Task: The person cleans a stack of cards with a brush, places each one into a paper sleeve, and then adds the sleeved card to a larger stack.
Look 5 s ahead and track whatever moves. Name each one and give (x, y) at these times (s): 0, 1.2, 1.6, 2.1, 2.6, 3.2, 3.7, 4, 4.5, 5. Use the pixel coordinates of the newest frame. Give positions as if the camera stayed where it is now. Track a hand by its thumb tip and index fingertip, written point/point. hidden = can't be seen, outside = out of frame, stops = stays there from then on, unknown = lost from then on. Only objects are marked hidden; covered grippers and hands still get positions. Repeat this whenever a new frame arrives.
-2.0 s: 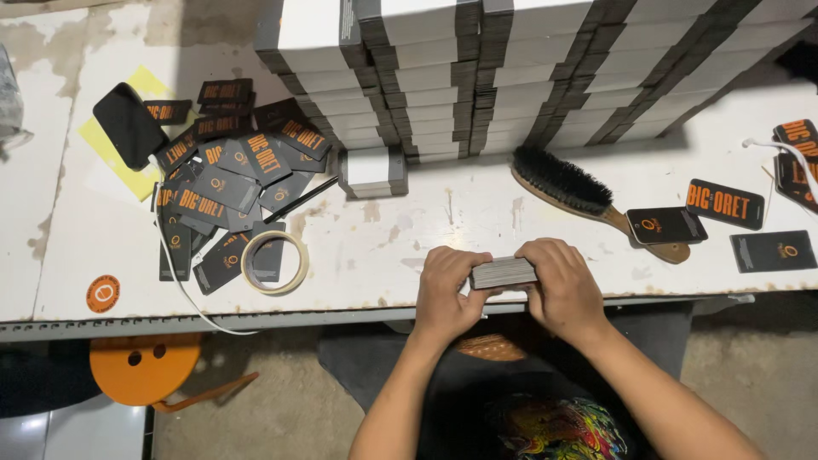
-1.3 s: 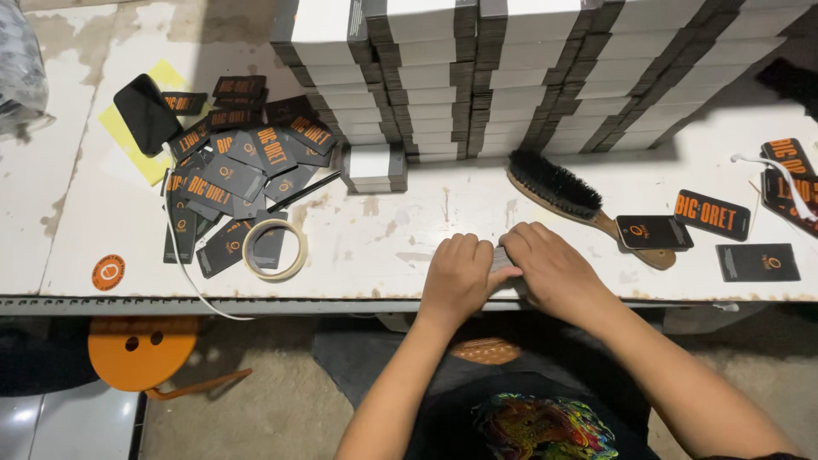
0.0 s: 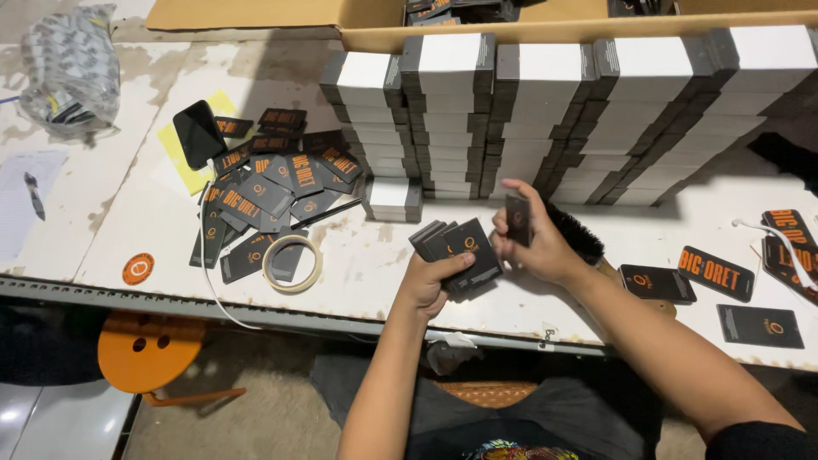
stack of black cards: (460, 253) (470, 256) (465, 256) (462, 252) (458, 250) (463, 252) (478, 243) (463, 256) (466, 252) (493, 240)
right hand: (498, 246)/(506, 183) (481, 298)/(487, 195) (502, 232)/(507, 187) (505, 221)/(505, 183) (498, 228)/(508, 176) (483, 246)/(489, 192) (482, 274)/(486, 197) (506, 225)/(521, 172) (491, 243)/(496, 188) (476, 278)/(488, 196)

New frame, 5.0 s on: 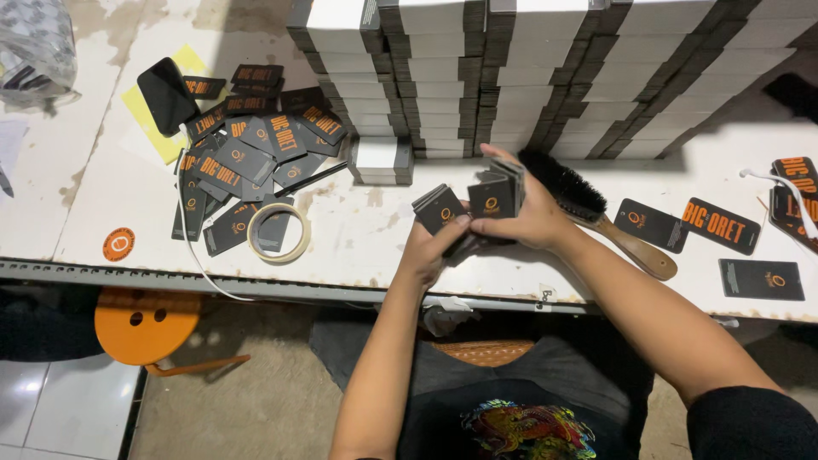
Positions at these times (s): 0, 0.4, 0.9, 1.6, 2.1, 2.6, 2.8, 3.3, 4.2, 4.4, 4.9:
stack of black cards: (488, 201) (490, 204) (525, 177) (527, 176) (499, 193) (492, 206) (507, 189) (490, 200) (503, 234) stops
left hand: (470, 220)/(470, 208) (477, 214)/(471, 206) (470, 206)/(481, 197) (470, 213)/(475, 208) (467, 210)/(481, 208) (470, 227)/(468, 229) (450, 209)/(462, 205) (468, 211)/(458, 200) (467, 213)/(472, 199) (467, 211)/(475, 198) (471, 210)/(493, 208)
right hand: (471, 241)/(482, 153) (492, 242)/(507, 137) (490, 191)/(502, 135) (492, 194)/(505, 135) (481, 222)/(491, 147) (472, 253)/(482, 148) (484, 212)/(495, 145) (482, 228)/(495, 176) (506, 259)/(503, 213) (504, 260)/(502, 219) (495, 254)/(503, 220)

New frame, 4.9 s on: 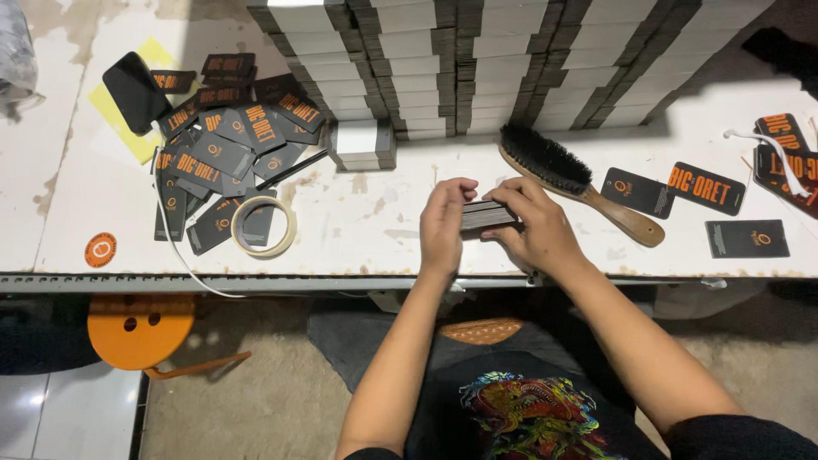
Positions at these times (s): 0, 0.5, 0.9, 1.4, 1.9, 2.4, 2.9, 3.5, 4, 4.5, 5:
stack of black cards: (486, 215) (489, 211) (489, 212) (496, 212) (492, 223) (495, 225) (510, 229) (499, 231) (501, 229) (502, 232) (506, 234)
left hand: (455, 187)/(477, 184) (479, 222)/(476, 199) (482, 229)/(477, 202) (486, 226)/(482, 205) (465, 204)/(439, 166) (465, 206)/(470, 169) (472, 210)/(494, 195) (499, 244)/(483, 221) (498, 245)/(488, 204) (501, 243)/(490, 221) (502, 248)/(491, 219)
right hand: (482, 232)/(488, 196) (485, 235)/(496, 181) (505, 235)/(510, 174) (507, 245)/(530, 159) (528, 207)/(522, 176) (527, 204)/(507, 190) (512, 244)/(516, 214) stops

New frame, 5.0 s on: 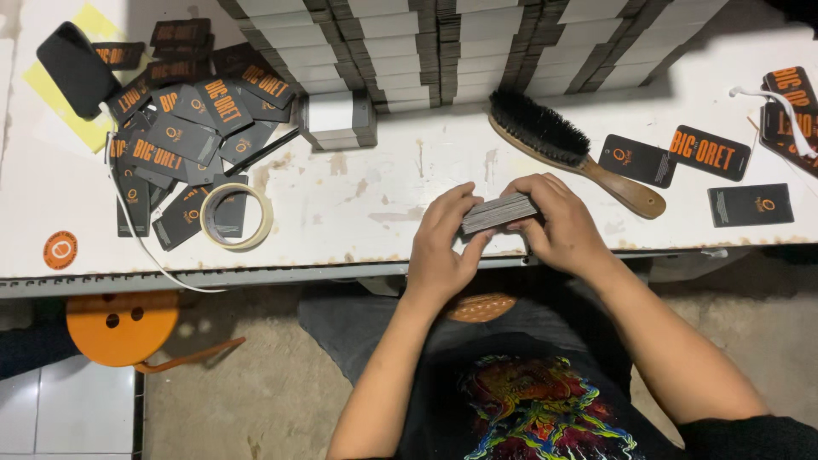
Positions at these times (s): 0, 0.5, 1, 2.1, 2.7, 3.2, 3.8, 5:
stack of black cards: (497, 213) (503, 207) (513, 199) (499, 215) (516, 196) (519, 206) (510, 207) (495, 219)
wooden brush with black bristles: (565, 148) (565, 148) (566, 147) (527, 192) (564, 153) (565, 149) (581, 153) (533, 193)
left hand: (493, 230)/(481, 199) (512, 224)/(500, 189) (524, 218)/(508, 189) (507, 219)/(488, 225) (525, 214)/(507, 199) (507, 233)/(501, 200) (508, 221)/(498, 202) (510, 224)/(492, 208)
right hand: (505, 219)/(510, 194) (515, 215)/(502, 184) (588, 184)/(605, 163) (563, 248)/(554, 209) (578, 189)/(596, 148) (541, 208)/(537, 182) (609, 208)/(621, 187) (562, 244)/(568, 214)

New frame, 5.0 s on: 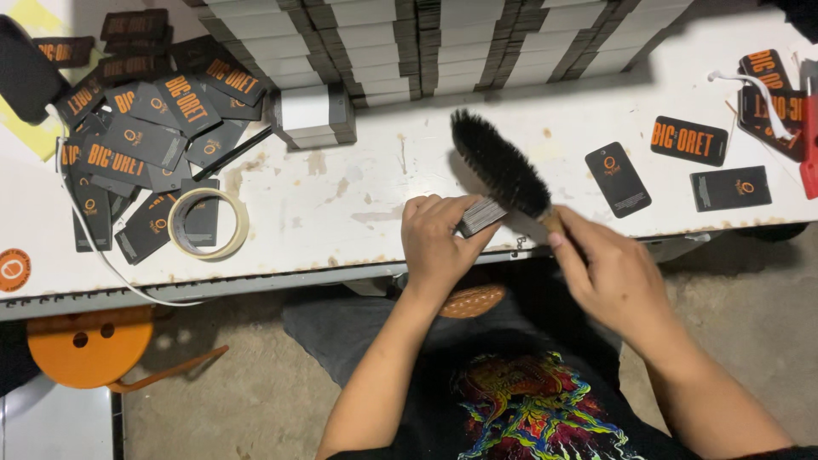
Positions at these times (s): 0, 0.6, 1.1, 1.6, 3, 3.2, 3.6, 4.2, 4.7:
stack of black cards: (483, 215) (501, 201) (502, 203) (499, 205) (501, 201) (500, 201) (502, 201) (508, 196) (510, 197)
wooden brush with black bristles: (521, 187) (561, 141) stops
white paper sleeve: hidden outside outside (732, 143) (524, 228) (516, 224) (508, 219) (514, 222) (519, 230)
left hand: (499, 219)/(480, 204) (506, 219)/(488, 200) (507, 221)/(489, 202) (505, 220)/(486, 202) (482, 222)/(486, 181) (486, 221)/(487, 187) (488, 230)/(489, 190) (509, 211)/(490, 190) (497, 217)/(484, 210)
right hand: (553, 238)/(558, 206) outside outside (731, 194)/(756, 174) (518, 210)/(529, 221) (515, 206)/(528, 217) (513, 209)/(531, 217) (520, 213)/(542, 176) (507, 215)/(511, 164)

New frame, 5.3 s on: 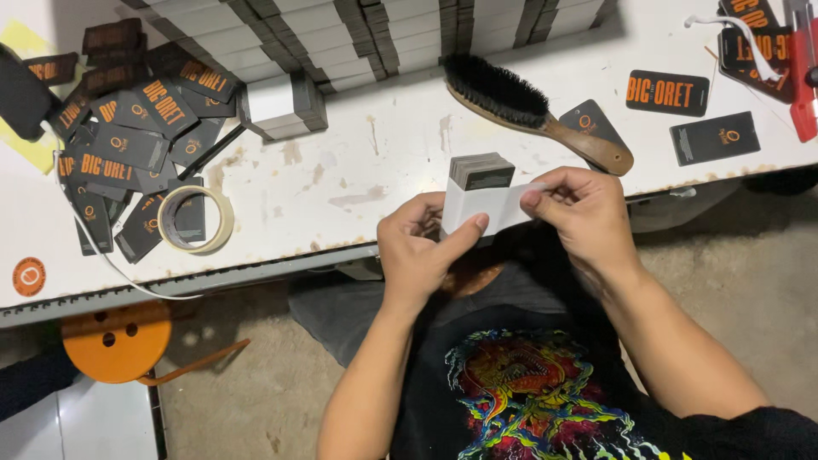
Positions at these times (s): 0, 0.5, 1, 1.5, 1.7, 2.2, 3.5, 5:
stack of black cards: (478, 194) (484, 243) (513, 282) (484, 253) (470, 235) (446, 194) stops
wooden brush with black bristles: (527, 109) (527, 109) (527, 109) (527, 109) (527, 109) (527, 109) (542, 105) (646, 84)
white paper sleeve: (486, 208) (483, 265) (496, 271) (486, 257) (474, 239) (452, 196) (449, 191) (449, 189)
left hand: (487, 222)/(464, 206) (492, 277)/(478, 245) (488, 277)/(492, 256) (459, 291)/(483, 242) (448, 258)/(474, 221) (456, 213)/(448, 181) (443, 195)/(447, 186) (445, 195)/(445, 185)
right hand: (521, 193)/(530, 189) (493, 233)/(505, 227) (529, 245)/(516, 243) (474, 277)/(476, 236) (469, 261)/(466, 221) (449, 211)/(446, 181) (579, 128)/(578, 108) (538, 113)/(538, 114)

